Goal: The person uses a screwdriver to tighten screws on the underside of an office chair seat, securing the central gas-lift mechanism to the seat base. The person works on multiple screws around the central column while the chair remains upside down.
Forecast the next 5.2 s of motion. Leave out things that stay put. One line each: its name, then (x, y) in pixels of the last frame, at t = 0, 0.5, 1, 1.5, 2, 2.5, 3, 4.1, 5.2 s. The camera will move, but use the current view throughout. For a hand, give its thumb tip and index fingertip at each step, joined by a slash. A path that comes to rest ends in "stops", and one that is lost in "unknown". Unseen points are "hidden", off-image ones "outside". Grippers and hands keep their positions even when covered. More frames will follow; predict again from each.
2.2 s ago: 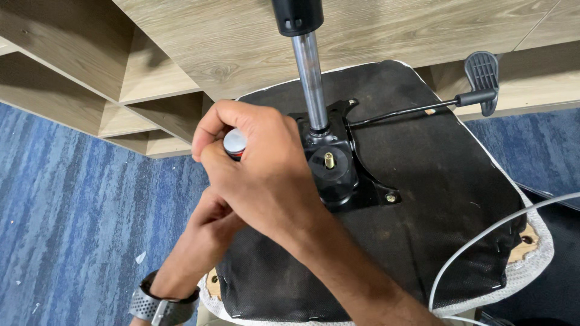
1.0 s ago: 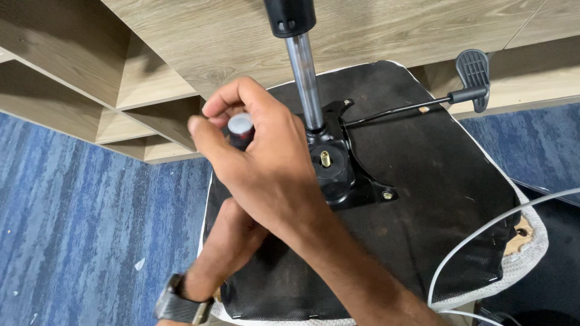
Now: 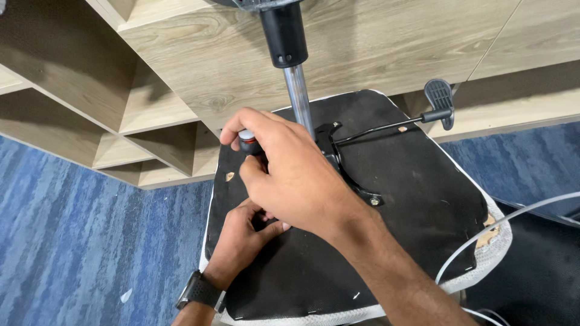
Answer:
red and black screwdriver: (251, 146) (247, 155) (242, 164) (237, 166) (248, 159) (244, 158) hidden hidden hidden
right hand: (249, 163)/(230, 143) (258, 189)/(236, 162) (247, 185)/(236, 162) (246, 192)/(260, 171) (253, 191)/(280, 179) (244, 186)/(260, 156) (242, 194)/(251, 150) (246, 189)/(273, 171) (236, 197)/(237, 159)

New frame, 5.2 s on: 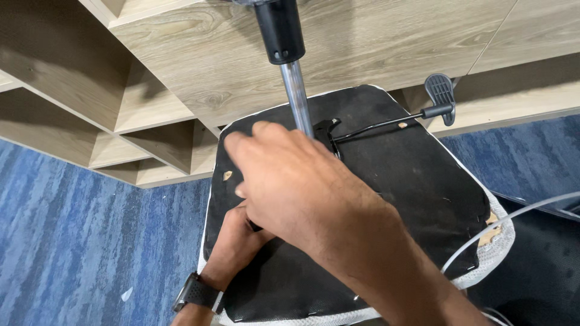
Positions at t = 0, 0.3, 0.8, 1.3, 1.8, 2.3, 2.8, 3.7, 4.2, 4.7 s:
left hand: (285, 227)/(280, 213) (279, 220)/(278, 212) (276, 219)/(276, 214) (276, 223)/(276, 212) (278, 212)/(283, 197) (272, 212)/(278, 197) (271, 214)/(275, 198) stops
right hand: (238, 194)/(238, 155) (244, 192)/(224, 157) (238, 199)/(225, 161) (232, 204)/(231, 151) (215, 252)/(214, 191) (225, 218)/(236, 189) (218, 192)/(251, 162) (222, 216)/(250, 179) (236, 231)/(253, 182) (240, 273)/(257, 176)

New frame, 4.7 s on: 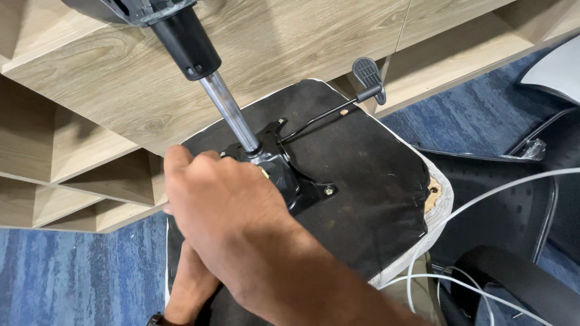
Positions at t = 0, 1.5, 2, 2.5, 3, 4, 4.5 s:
red and black screwdriver: hidden (164, 177) (157, 185) (176, 224) (156, 208) (167, 171) (174, 174)
left hand: (230, 233)/(226, 214) (241, 243)/(237, 233) (207, 235)/(179, 190) (151, 210)/(195, 214) (112, 172)/(170, 219) outside (153, 209)/(149, 191)
right hand: (177, 306)/(185, 200) (120, 189)/(152, 210) (103, 187)/(134, 190) (237, 126)/(208, 196) (163, 115)/(181, 126) (164, 196)/(167, 178) (166, 193)/(164, 182)

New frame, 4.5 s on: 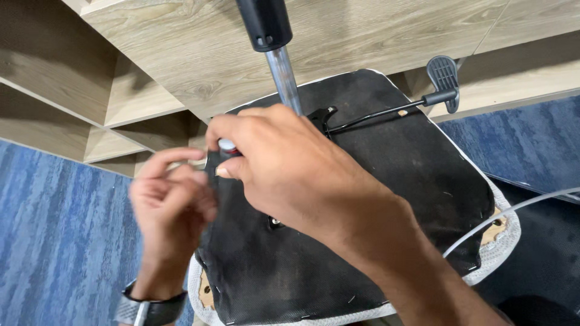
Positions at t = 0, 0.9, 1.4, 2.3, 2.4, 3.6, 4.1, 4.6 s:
red and black screwdriver: (229, 149) (230, 160) (238, 140) (235, 159) (237, 156) (212, 159) (192, 172) (222, 173)
left hand: (198, 177)/(197, 159) (277, 225)/(269, 214) (266, 226)/(264, 212) (271, 223)/(267, 212) (274, 222)/(267, 213) (265, 226)/(260, 214) (271, 225)/(263, 210) (275, 223)/(268, 217)
right hand: (220, 167)/(218, 154) (191, 183)/(229, 200) (206, 136)/(217, 159) (194, 179)/(218, 170) (192, 173)/(234, 188) (179, 162)/(208, 190) (160, 185)/(203, 206) (181, 174)/(210, 193)

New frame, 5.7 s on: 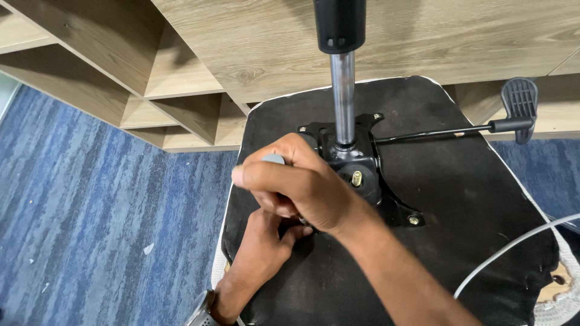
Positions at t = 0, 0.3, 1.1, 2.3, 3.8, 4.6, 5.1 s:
red and black screwdriver: (275, 168) (265, 159) (280, 162) (296, 154) (276, 176) (286, 163) (334, 176)
left hand: (303, 229)/(300, 218) (297, 227)/(295, 215) (299, 226)/(297, 217) (300, 232)/(300, 219) (291, 231)/(295, 219) (302, 232)/(291, 226) (287, 207)/(292, 205)
right hand: (244, 176)/(278, 203) (228, 167)/(257, 197) (243, 163)/(267, 198) (267, 146)/(283, 189) (256, 198)/(273, 163) (275, 181)/(276, 167) (320, 189)/(322, 163)

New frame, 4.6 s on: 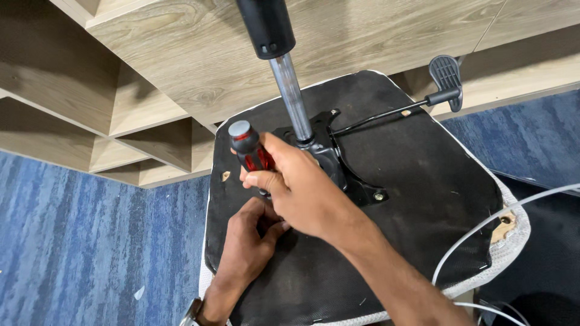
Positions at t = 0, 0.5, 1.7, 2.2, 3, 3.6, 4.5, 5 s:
red and black screwdriver: (254, 158) (298, 161) (367, 191) (353, 204) (349, 203) (343, 200) (351, 190) (345, 201)
office chair seat with gas-lift column: (349, 194) (349, 194) (348, 204) (354, 223) (349, 219) (350, 205) (360, 185) (349, 201)
left hand: (286, 225)/(274, 221) (267, 203)/(273, 201) (312, 128)/(302, 111) (309, 137)/(303, 121) (306, 132)/(304, 115) (311, 129)/(310, 107) (317, 112)/(319, 96) (319, 112)/(318, 105)
right hand: (246, 174)/(246, 163) (287, 173)/(285, 151) (366, 170)/(366, 170) (350, 187)/(362, 194) (346, 187)/(359, 195) (341, 181)/(355, 188) (347, 178)/(365, 189) (342, 185)/(362, 196)

